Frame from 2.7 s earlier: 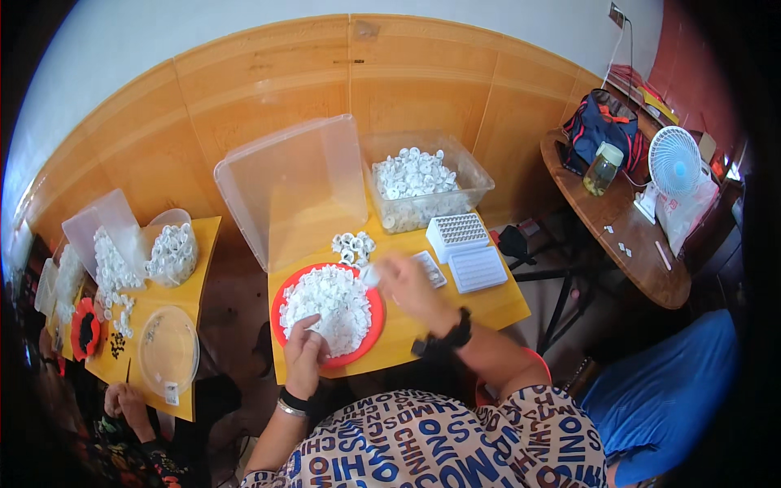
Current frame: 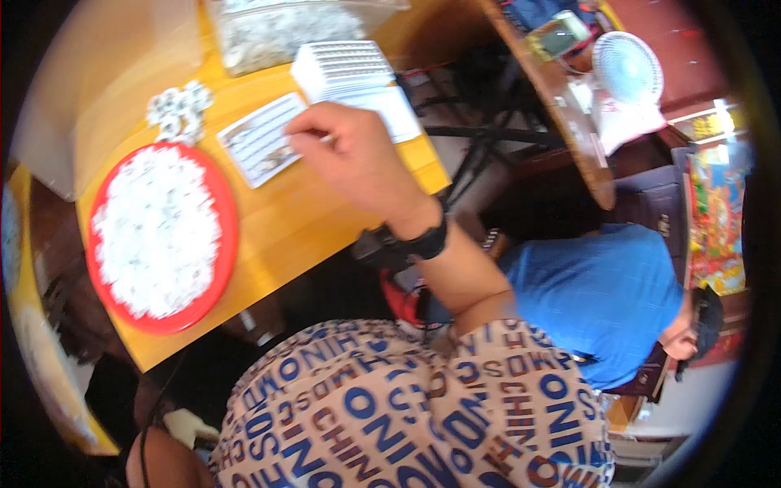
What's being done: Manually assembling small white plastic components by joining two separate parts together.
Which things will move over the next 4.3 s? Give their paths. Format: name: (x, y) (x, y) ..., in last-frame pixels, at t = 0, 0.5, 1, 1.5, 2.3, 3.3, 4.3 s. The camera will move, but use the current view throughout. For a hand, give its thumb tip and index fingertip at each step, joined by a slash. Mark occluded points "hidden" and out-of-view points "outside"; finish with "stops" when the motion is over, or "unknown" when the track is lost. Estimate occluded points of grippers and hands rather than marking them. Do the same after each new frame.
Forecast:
white round plastic housing: hidden hidden hidden hidden hidden (202, 92) (131, 325)
right hand: (299, 140)/(297, 135) (307, 153)/(301, 140) (314, 182)/(307, 164) (312, 261)/(306, 251) (278, 149)/(276, 143) (212, 100)/(220, 98) (160, 336)/(143, 325)

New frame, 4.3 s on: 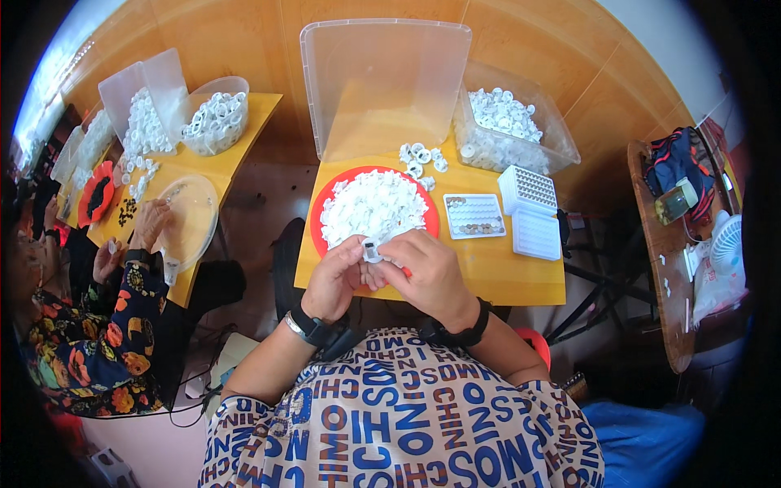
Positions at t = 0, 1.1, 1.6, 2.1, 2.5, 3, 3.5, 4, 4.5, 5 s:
white round plastic housing: (371, 250) (365, 259) (359, 261) (319, 241) (316, 246) (321, 247) (336, 256) (344, 261) (358, 266) (366, 274)
left hand: (355, 244)/(377, 252) (344, 249)/(361, 242) (339, 250)/(358, 247) (302, 236)/(318, 235) (300, 240)/(316, 241) (305, 239)/(317, 240) (319, 250)/(331, 246) (325, 254)/(340, 252) (344, 262)/(354, 258) (357, 272)/(365, 267)
right hand: (386, 264)/(387, 253) (368, 270)/(367, 240) (366, 274)/(361, 244) (399, 253)/(401, 245) (394, 244)/(396, 241) (470, 220)/(471, 220) (458, 229)/(460, 227) (457, 216)/(457, 213) (374, 268)/(376, 264) (377, 272)/(382, 267)

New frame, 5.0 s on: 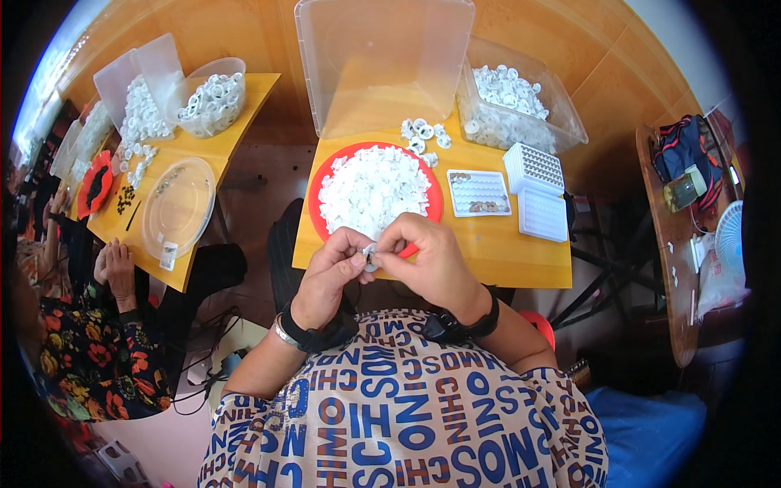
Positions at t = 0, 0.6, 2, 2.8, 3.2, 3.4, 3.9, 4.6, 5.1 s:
white round plastic housing: (371, 257) (351, 244) (381, 255) (360, 255) (366, 251) (368, 249) (370, 253) (376, 255) (378, 258)
small silver button battery: hidden hidden (412, 212) (373, 242) (380, 242) (374, 243) (373, 252) hidden hidden
left hand: (361, 255)/(370, 250) (333, 236)/(347, 235) (360, 245)/(376, 245) (336, 249)/(356, 244) (344, 250)/(358, 240) (352, 250)/(364, 241) (363, 257)/(369, 248) (364, 258)/(378, 250) (368, 256)/(383, 250)
right hand: (383, 255)/(388, 250) (450, 188)/(452, 185) (417, 205)/(410, 200) (378, 245)/(375, 242) (388, 248)/(391, 241) (387, 249)/(390, 242) (386, 253)/(386, 250) stops

